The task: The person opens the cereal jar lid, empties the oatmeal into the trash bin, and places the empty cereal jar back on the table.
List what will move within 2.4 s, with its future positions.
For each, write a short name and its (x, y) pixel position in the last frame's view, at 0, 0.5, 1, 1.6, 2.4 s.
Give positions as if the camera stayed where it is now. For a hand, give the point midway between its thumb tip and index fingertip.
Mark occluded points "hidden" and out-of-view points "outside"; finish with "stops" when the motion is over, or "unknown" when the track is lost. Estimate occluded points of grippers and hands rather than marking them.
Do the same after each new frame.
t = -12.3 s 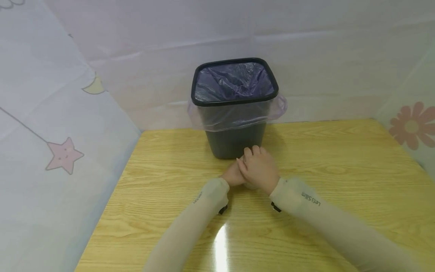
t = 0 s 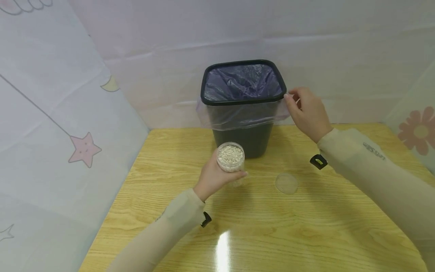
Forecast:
clear plastic jar of oatmeal: (232, 163) (227, 159) (216, 154) (199, 142) (185, 125)
left hand: (243, 160) (240, 154) (228, 149) (211, 136) (195, 119)
right hand: (294, 95) (288, 81) (286, 87) (285, 84) (285, 82)

